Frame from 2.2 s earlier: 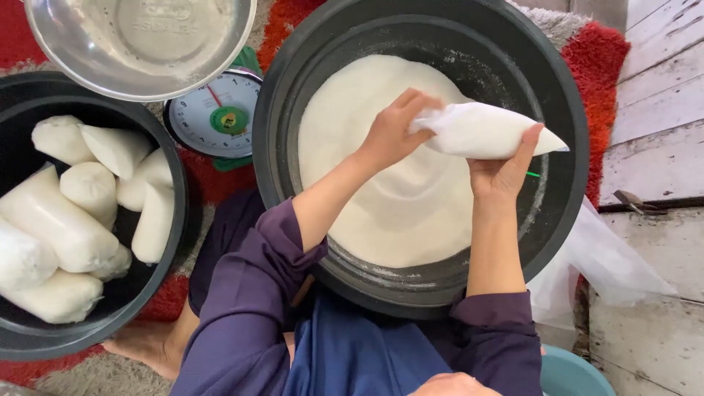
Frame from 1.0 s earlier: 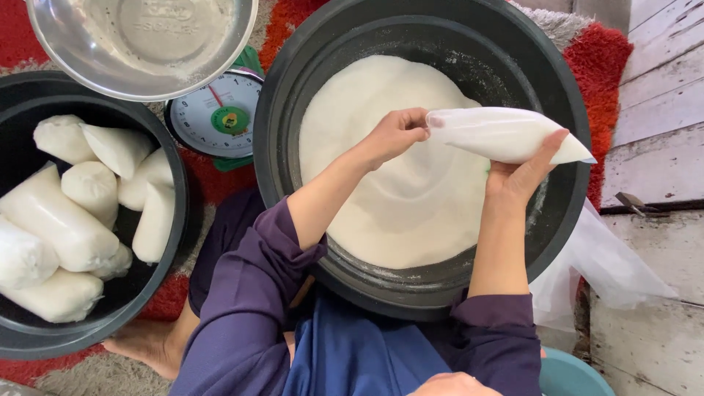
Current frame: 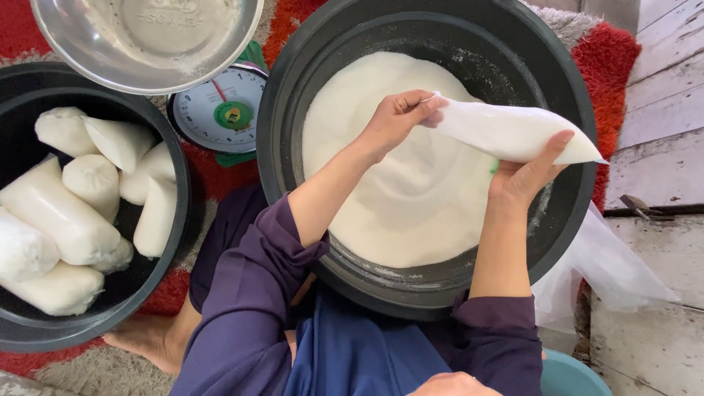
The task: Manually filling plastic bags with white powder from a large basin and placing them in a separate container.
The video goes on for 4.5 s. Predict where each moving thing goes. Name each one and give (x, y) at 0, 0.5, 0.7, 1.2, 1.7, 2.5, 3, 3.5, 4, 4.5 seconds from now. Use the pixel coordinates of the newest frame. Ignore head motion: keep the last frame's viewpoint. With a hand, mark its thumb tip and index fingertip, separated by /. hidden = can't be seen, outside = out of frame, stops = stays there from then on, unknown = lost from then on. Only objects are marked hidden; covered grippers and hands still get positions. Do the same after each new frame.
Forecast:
clear plastic powder bag: (513, 132) (531, 136) (540, 139) (553, 149) (539, 146) (532, 147) (527, 151) (518, 145) (482, 116) (470, 108)
left hand: (436, 100)/(443, 101) (443, 114)/(452, 110) (447, 118)/(459, 115) (457, 135)/(469, 131) (447, 120)/(459, 118) (446, 121)/(455, 127) (442, 133)/(442, 143) (429, 120)/(433, 126) (393, 88)/(401, 94) (383, 85)/(390, 90)
right hand: (572, 130)/(572, 131) (586, 150)/(610, 140) (596, 157)/(621, 145) (621, 160)/(635, 146) (608, 163)/(608, 134) (609, 166)/(607, 126) (613, 171)/(610, 126) (589, 162)/(600, 119) (505, 148)/(557, 106) (514, 148)/(541, 107)

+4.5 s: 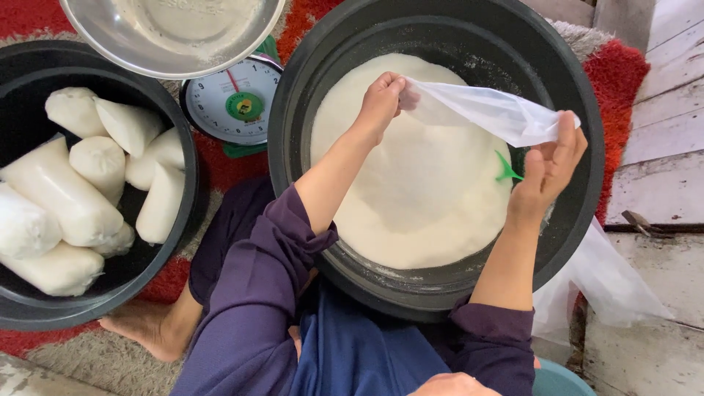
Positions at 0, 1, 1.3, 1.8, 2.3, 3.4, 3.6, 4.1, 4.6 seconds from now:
clear plastic powder bag: (488, 111) (482, 131) (483, 132) (490, 127) (486, 124) (490, 137) (491, 138) (481, 125) (487, 136)
left hand: (400, 83)/(407, 88) (399, 79)/(408, 84) (402, 80)/(406, 89) (416, 99)/(414, 75) (419, 101)/(425, 97) (414, 88)/(424, 79) (412, 87)/(424, 83) (418, 111)/(427, 102) (419, 111)/(427, 110)
right hand: (532, 154)/(563, 114) (537, 142)/(537, 157) (547, 143)/(548, 149) (569, 141)/(573, 134) (568, 144)/(577, 128) (563, 138)/(553, 151) (570, 141)/(557, 148) (548, 149)/(569, 126) (571, 153)/(559, 160)

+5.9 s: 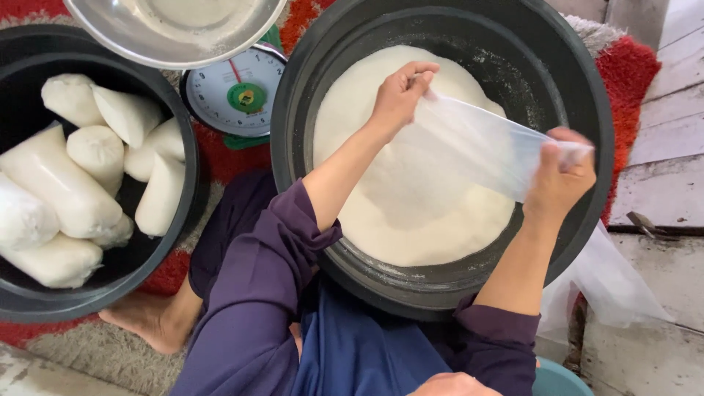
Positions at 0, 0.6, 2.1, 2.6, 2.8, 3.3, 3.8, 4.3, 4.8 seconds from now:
clear plastic powder bag: (489, 145) (531, 115) hidden hidden hidden hidden hidden hidden hidden
clear plastic powder bag: (23, 215) (23, 215) (23, 215) (23, 215) (23, 215) outside (315, 157) (466, 128) (457, 130)
left hand: (428, 76)/(438, 71) (426, 73)/(431, 83) (432, 96)/(438, 90) (248, 98)/(225, 76) (57, 153)/outside (94, 181)/(30, 167) (304, 154)/(302, 110) (470, 105)/(453, 103) (447, 145)/(451, 121)
right hand: (549, 142)/(557, 136) (616, 166)/(592, 150) (513, 121)/(533, 114) (438, 126)/(440, 116) (448, 124)/(450, 111) (430, 141)/(436, 117) (447, 146)/(465, 99) (429, 142)/(475, 109) (424, 139)/(462, 121)

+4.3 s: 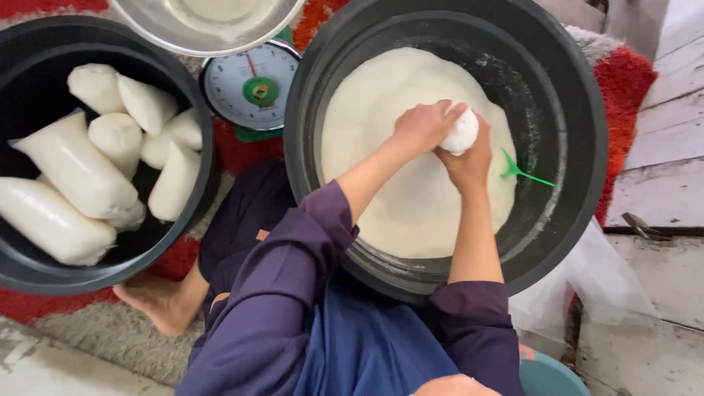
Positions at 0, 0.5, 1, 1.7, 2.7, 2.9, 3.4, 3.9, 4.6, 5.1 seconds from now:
clear plastic powder bag: (460, 130) (451, 131) (451, 135) (441, 138) (440, 143) (439, 144) (441, 147) stops
left hand: (465, 108)/(450, 107) (443, 146)/(447, 123) (449, 132)/(449, 126) (443, 133)/(453, 112) (440, 142)/(450, 125) (442, 143)/(446, 133) (444, 144)/(452, 125) (453, 143)/(454, 131) (448, 139)/(451, 130) (439, 138)/(457, 128)
right hand: (426, 143)/(470, 112) (421, 141)/(459, 124) (422, 145)/(458, 129) (456, 130)/(451, 122) (458, 140)/(457, 131) (456, 140)/(456, 135) (454, 142)/(454, 137) (454, 142)/(458, 138) (461, 136)/(465, 134) (468, 145)/(472, 134)

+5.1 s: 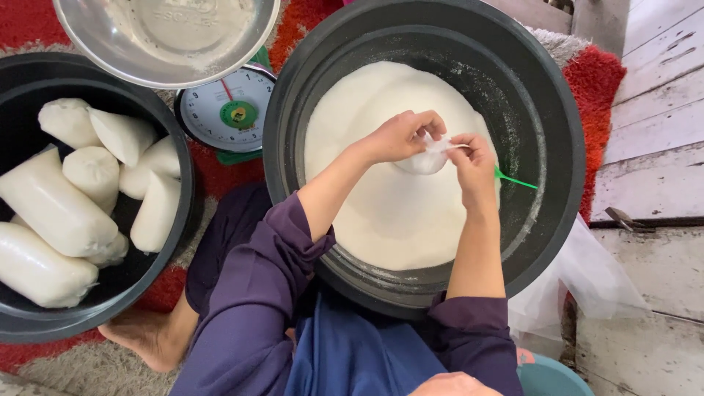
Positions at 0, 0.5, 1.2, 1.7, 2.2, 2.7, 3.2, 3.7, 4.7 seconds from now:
clear plastic powder bag: (426, 157) (425, 156) (428, 157) (429, 151) (431, 153) (427, 156) (427, 153) (436, 151) (436, 140)
left hand: (421, 147)/(437, 136) (422, 144)/(429, 136) (426, 149)/(440, 132) (426, 139)/(428, 131) (431, 143)/(442, 124) (434, 143)/(452, 123) (437, 145)/(436, 137) (444, 139)/(439, 131) (437, 110)/(429, 112)
right hand: (449, 151)/(452, 141) (439, 155)/(446, 157) (437, 151)/(444, 150) (449, 148)/(452, 148) (452, 141)/(457, 141) (434, 152)/(452, 138) (453, 149)/(463, 131) (479, 139)/(483, 140) (463, 137)/(468, 151)

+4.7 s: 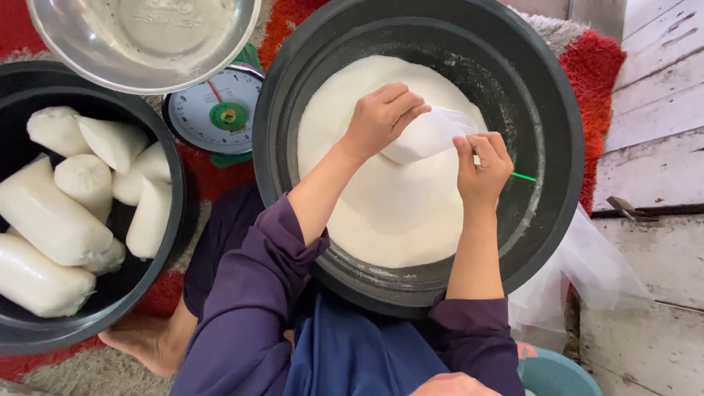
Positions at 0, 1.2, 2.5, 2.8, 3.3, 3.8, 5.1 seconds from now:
clear plastic powder bag: (427, 136) (425, 138) (426, 136) (423, 137) (424, 138) (433, 133) (450, 125)
left hand: (426, 106)/(418, 108) (440, 119)/(439, 87) (422, 131)/(417, 114) (424, 117)/(425, 65) (448, 144)/(441, 76) (443, 165)/(444, 108) (418, 82)/(431, 80)
right hand: (454, 132)/(460, 146) (455, 133)/(461, 140) (440, 141)/(448, 129) (460, 136)/(460, 135) (456, 136)/(464, 138) (456, 138)/(461, 139) (511, 129)/(470, 115)

